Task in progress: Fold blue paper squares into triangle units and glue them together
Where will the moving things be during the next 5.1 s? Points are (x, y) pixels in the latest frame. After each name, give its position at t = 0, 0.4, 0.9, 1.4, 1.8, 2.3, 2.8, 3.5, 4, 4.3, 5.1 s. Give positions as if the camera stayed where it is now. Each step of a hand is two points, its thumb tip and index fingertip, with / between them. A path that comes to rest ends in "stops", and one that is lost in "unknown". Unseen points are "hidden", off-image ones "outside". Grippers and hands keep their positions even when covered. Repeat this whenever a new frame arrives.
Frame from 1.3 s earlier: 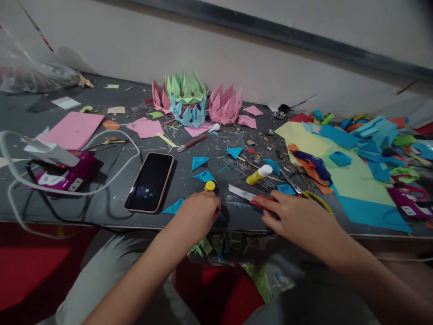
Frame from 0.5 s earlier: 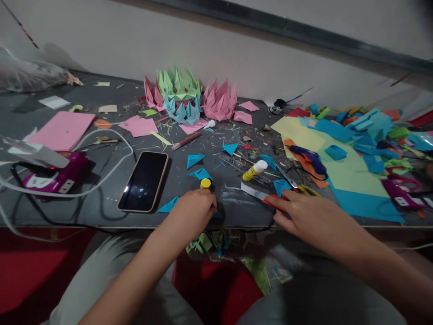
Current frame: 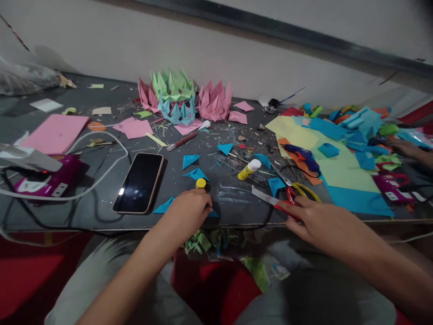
red utility knife: (281, 207) (297, 213) (254, 200) (252, 196) (261, 207) (264, 215) (248, 199) (254, 201) (267, 203) (279, 205) (247, 195)
chain of blue paper triangles: (170, 206) (170, 206) (173, 206) (171, 206) (196, 192) (191, 200) (185, 209) stops
left hand: (206, 206)/(209, 211) (206, 206)/(209, 210) (207, 209)/(210, 212) (210, 207)/(210, 211) (201, 185)/(208, 180) (214, 192)/(217, 194) (178, 170)/(180, 171) (171, 175)/(176, 172) (164, 175)/(166, 177) (161, 175)/(174, 167) (170, 167)/(171, 177)
right hand: (289, 212)/(277, 203) (306, 221)/(293, 210) (262, 208)/(249, 196) (262, 204)/(249, 192) (273, 215)/(256, 205) (278, 223)/(260, 213) (256, 204)/(245, 194) (263, 207)/(250, 199) (276, 210)/(263, 202) (290, 214)/(276, 204) (255, 202)/(244, 194)

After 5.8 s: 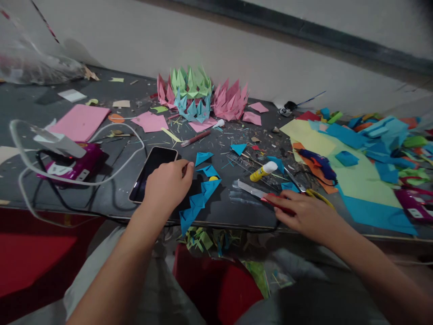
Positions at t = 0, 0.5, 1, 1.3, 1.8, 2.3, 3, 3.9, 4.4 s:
red utility knife: (268, 199) (274, 202) (284, 207) (299, 214) (290, 220) (262, 207) (272, 201) (262, 195) (278, 206)
left hand: (190, 166)/(188, 174) (195, 169)/(192, 175) (196, 169)/(193, 173) (197, 172)/(194, 175) (196, 172)/(194, 177) (197, 172)/(195, 177) (198, 172)/(195, 177) (202, 172)/(198, 181) (202, 173)/(198, 183)
right hand: (278, 205)/(265, 197) (284, 208)/(271, 200) (294, 216)/(280, 205) (312, 226)/(297, 211) (296, 218)/(278, 211) (270, 216)/(258, 201) (284, 210)/(271, 198) (273, 205)/(259, 193) (289, 216)/(274, 202)

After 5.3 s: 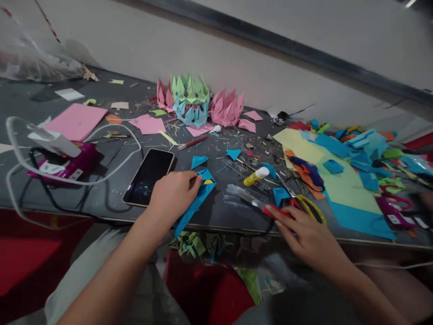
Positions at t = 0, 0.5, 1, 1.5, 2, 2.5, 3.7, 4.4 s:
red utility knife: (269, 211) (281, 215) (261, 209) (261, 208) (282, 215) (277, 215) (269, 228) (266, 205)
chain of blue paper triangles: (193, 206) (193, 206) (207, 193) (211, 197) stops
left hand: (200, 178)/(195, 187) (201, 179)/(200, 184) (212, 191)/(210, 189) (215, 199)/(211, 196) (213, 201)/(212, 197) (212, 202)/(209, 200) (212, 202)/(211, 197) (212, 201)/(211, 197)
right hand: (279, 221)/(264, 207) (292, 227)/(278, 212) (268, 216)/(256, 205) (273, 220)/(259, 204) (291, 226)/(278, 211) (285, 226)/(272, 210) (267, 222)/(262, 213) (272, 211)/(260, 196)

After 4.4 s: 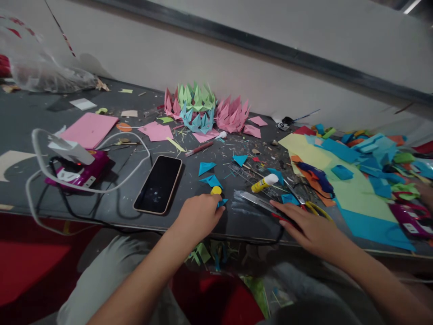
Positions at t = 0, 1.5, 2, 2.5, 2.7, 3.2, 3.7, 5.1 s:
red utility knife: (276, 212) (263, 211) (267, 212) (274, 213) (276, 215) (288, 218) (275, 208) (300, 215)
right hand: (283, 219)/(269, 203) (269, 213)/(255, 207) (271, 213)/(259, 209) (278, 213)/(264, 211) (281, 215)/(268, 212) (294, 219)/(279, 215) (285, 210)/(269, 205) (308, 218)/(291, 212)

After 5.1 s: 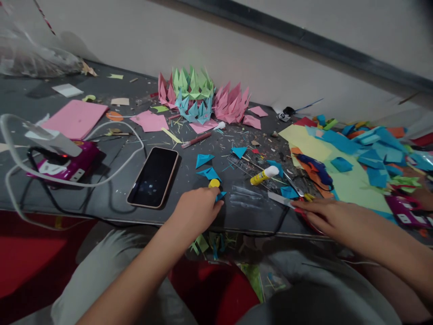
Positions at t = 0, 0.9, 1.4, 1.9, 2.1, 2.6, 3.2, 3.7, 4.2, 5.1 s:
red utility knife: (298, 208) (277, 203) (289, 205) (294, 212) (296, 214) (261, 207) (295, 218) (262, 212) (274, 219) (271, 213)
right hand: (306, 210)/(289, 205) (282, 205)/(269, 201) (294, 208)/(278, 203) unknown

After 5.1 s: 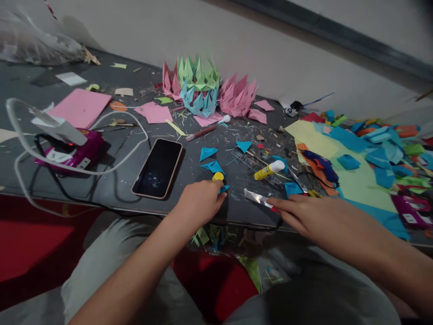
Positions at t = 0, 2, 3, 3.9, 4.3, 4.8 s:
red utility knife: (274, 207) (273, 197) (290, 209) (261, 190) (277, 197) (301, 202)
right hand: (280, 209)/(264, 204) (282, 200)/(267, 193) (296, 212)/(282, 204) (270, 196)/(252, 190) (285, 203)/(266, 197) (310, 211)/(291, 202)

